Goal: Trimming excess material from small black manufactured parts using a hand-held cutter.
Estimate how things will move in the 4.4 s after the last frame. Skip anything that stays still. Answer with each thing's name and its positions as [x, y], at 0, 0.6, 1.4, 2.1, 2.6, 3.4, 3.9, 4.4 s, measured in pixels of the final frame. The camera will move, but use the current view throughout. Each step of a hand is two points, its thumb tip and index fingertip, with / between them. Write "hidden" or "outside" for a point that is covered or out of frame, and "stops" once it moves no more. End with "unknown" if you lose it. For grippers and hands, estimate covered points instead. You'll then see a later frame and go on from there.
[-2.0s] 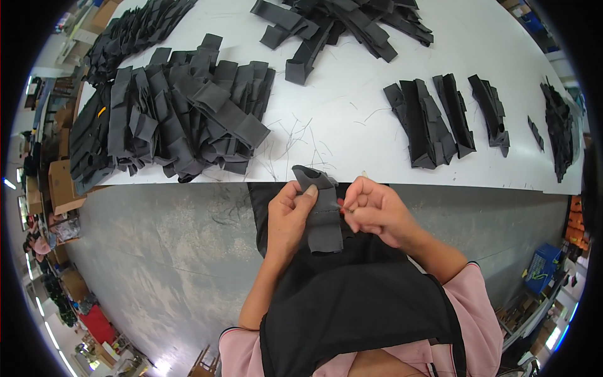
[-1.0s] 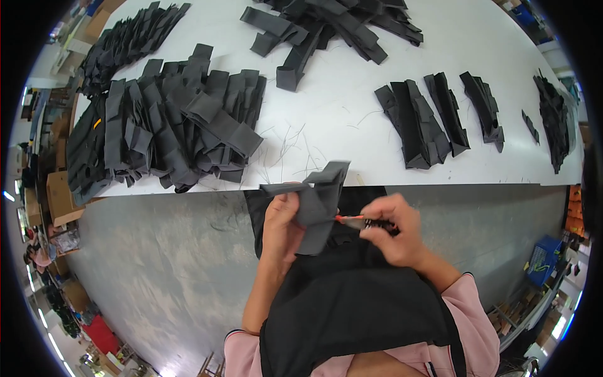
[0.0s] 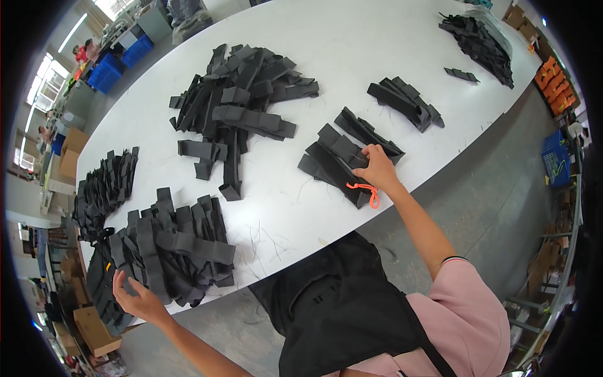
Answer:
thread snips with orange cord: [366, 158] [360, 163] [316, 222] [304, 230] [300, 237] [286, 265] [288, 268] [289, 279]
dark grey sewn fabric strap: [343, 147] [338, 151] [289, 228] [278, 233] [293, 268] [283, 280] [283, 283] [282, 289]
left hand: [131, 279]/[125, 272] [318, 230]/[310, 214] [284, 227]/[273, 223] [279, 253]/[268, 235] [271, 256]/[282, 256] [252, 257]/[278, 265] [253, 260]/[278, 264] [257, 263]/[282, 268]
right hand: [355, 170]/[364, 157] [356, 174]/[360, 155] [307, 236]/[302, 236] [304, 236]/[301, 231] [306, 250]/[294, 249] [297, 265]/[279, 258] [300, 267]/[285, 261] [303, 272]/[288, 272]

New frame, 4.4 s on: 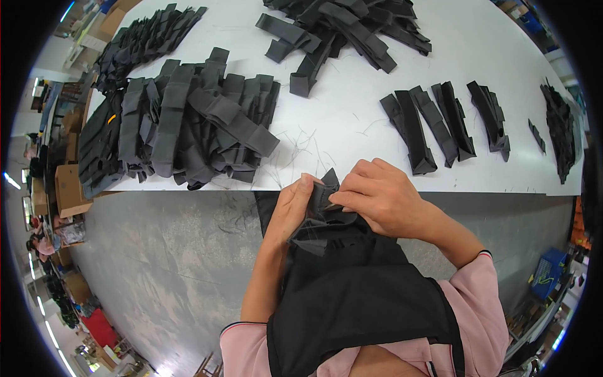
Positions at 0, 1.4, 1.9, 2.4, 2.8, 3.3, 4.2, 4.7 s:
thread snips with orange cord: [335, 206] [326, 209] [327, 215] [354, 216] [353, 204] [338, 201] stops
dark grey sewn fabric strap: [318, 213] [313, 219] [315, 219] [326, 190] [306, 183] [303, 181] [302, 176] [307, 177]
left hand: [305, 170]/[325, 190] [302, 182]/[323, 199] [305, 184]/[323, 200] [320, 201]/[315, 179] [319, 208]/[306, 181] [319, 203]/[305, 178] [319, 200]/[291, 170] [321, 202]/[301, 176]
right hand: [353, 206]/[341, 197] [348, 215]/[333, 211] [350, 217]/[335, 214] [364, 206]/[348, 198] [360, 209]/[355, 193] [349, 212]/[345, 199] stops

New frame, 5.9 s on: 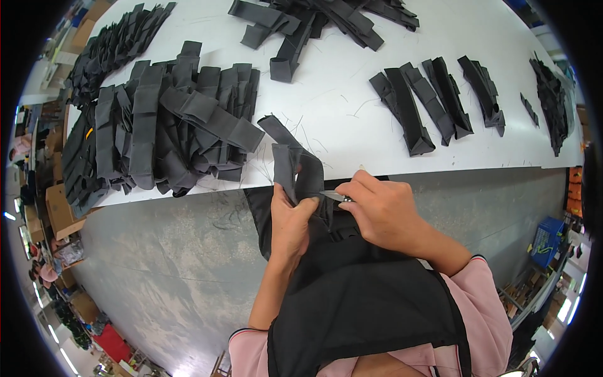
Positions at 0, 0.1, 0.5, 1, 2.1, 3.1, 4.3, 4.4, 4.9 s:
thread snips with orange cord: [340, 197] [343, 196] [337, 197] [340, 197] [317, 230] [327, 225] [344, 199] [355, 197] [342, 197]
dark grey sewn fabric strap: [301, 172] [300, 170] [303, 172] [305, 170] [281, 177] [280, 174] [288, 168] [287, 168] [293, 168]
left hand: [315, 197]/[300, 168] [314, 196]/[298, 167] [317, 198]/[301, 168] [317, 198]/[302, 167] [250, 174]/[285, 152] [257, 182]/[285, 155] [276, 187]/[293, 163] stops
right hand: [348, 207]/[345, 191] [350, 204]/[351, 192] [348, 206]/[344, 192] [350, 206]/[347, 194] [324, 234]/[318, 220] [335, 229]/[330, 217] [349, 206]/[348, 194] [357, 202]/[359, 188] [352, 203]/[348, 191]

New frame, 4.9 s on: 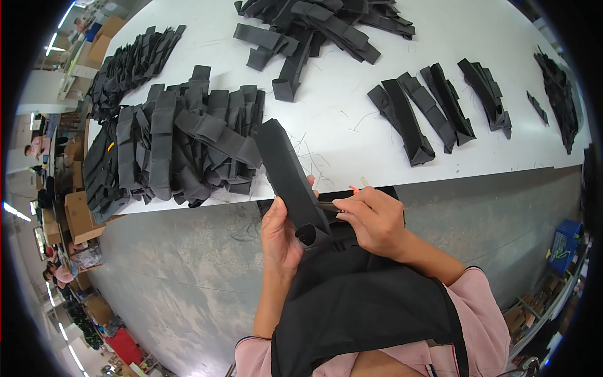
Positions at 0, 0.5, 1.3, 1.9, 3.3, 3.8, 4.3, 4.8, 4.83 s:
thread snips with orange cord: [336, 208] [337, 206] [305, 238] [319, 230] [327, 191] [336, 190] [319, 198] [343, 160] [343, 163]
dark grey sewn fabric strap: [292, 182] [289, 185] [289, 205] [287, 190] [298, 211] [301, 211] [314, 212] [326, 219] [325, 220]
left hand: [277, 197]/[296, 180] [276, 198]/[292, 185] [298, 205]/[302, 217] [283, 203]/[305, 203] [297, 203]/[311, 203] [301, 205]/[313, 204] [320, 210]/[322, 197] [317, 210]/[319, 182] [314, 205]/[321, 179]
right hand: [347, 214]/[341, 202] [344, 211]/[339, 199] [309, 241]/[304, 229] [306, 239]/[306, 209] [336, 196]/[329, 182] [338, 196]/[336, 183] [332, 202]/[320, 188] [325, 183]/[327, 176] [325, 182]/[326, 175]

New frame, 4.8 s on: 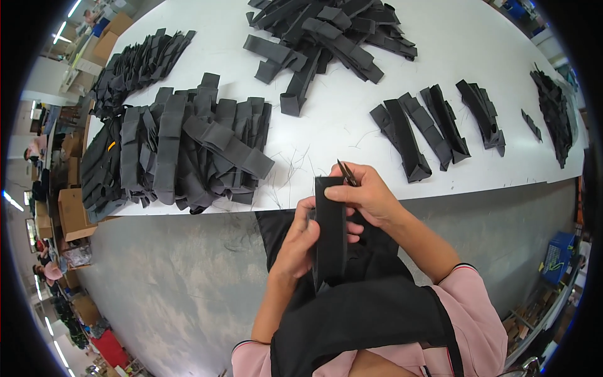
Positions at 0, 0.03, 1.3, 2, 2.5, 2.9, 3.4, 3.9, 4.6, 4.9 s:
thread snips with orange cord: [348, 174] [348, 177] [360, 178] [369, 184] [371, 184] [371, 192] [374, 198] [368, 197] [361, 188] [369, 163]
dark grey sewn fabric strap: [330, 229] [329, 230] [326, 235] [325, 237] [324, 204] [321, 208] [322, 209] [323, 210] [319, 207] [341, 203]
left hand: [323, 220]/[324, 194] [320, 215]/[325, 191] [321, 200]/[338, 181] [325, 205]/[343, 188] [340, 213]/[334, 185] [339, 216]/[337, 189] unknown
right hand: [331, 195]/[332, 189] [331, 194]/[331, 188] [370, 182]/[355, 169] [375, 191]/[363, 177] [372, 194]/[365, 179] [375, 195]/[364, 188] [375, 204]/[367, 188] [371, 206]/[363, 196] [368, 197]/[359, 189] [351, 175]/[346, 175]

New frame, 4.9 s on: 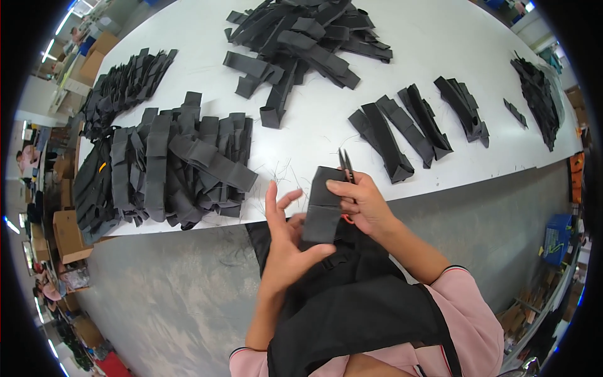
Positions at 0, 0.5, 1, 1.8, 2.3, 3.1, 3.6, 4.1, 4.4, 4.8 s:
thread snips with orange cord: [347, 168] [334, 208] [339, 203] [328, 205] [321, 207] [323, 209] [321, 210] [322, 236] [327, 234] [326, 224]
dark grey sewn fabric strap: [322, 209] [296, 223] [300, 227] [305, 226] [304, 224] [309, 219] [304, 208] [309, 226] [310, 223] [302, 220]
left hand: [331, 239]/[282, 184] [302, 214]/[306, 211] [303, 217]/[309, 218] [302, 215]/[315, 212] [311, 215]/[312, 208] [316, 218]/[316, 211] [309, 220]/[298, 208] [311, 222]/[310, 217] [313, 227]/[309, 215] [302, 224]/[303, 208]
right hand: [329, 182]/[325, 181] [336, 215]/[335, 201] [340, 211]/[337, 197] [330, 213]/[326, 200] [327, 211]/[324, 198] [332, 213]/[325, 199] [332, 219]/[326, 205] [325, 230]/[318, 223] [324, 232]/[314, 223] [325, 232]/[321, 217]

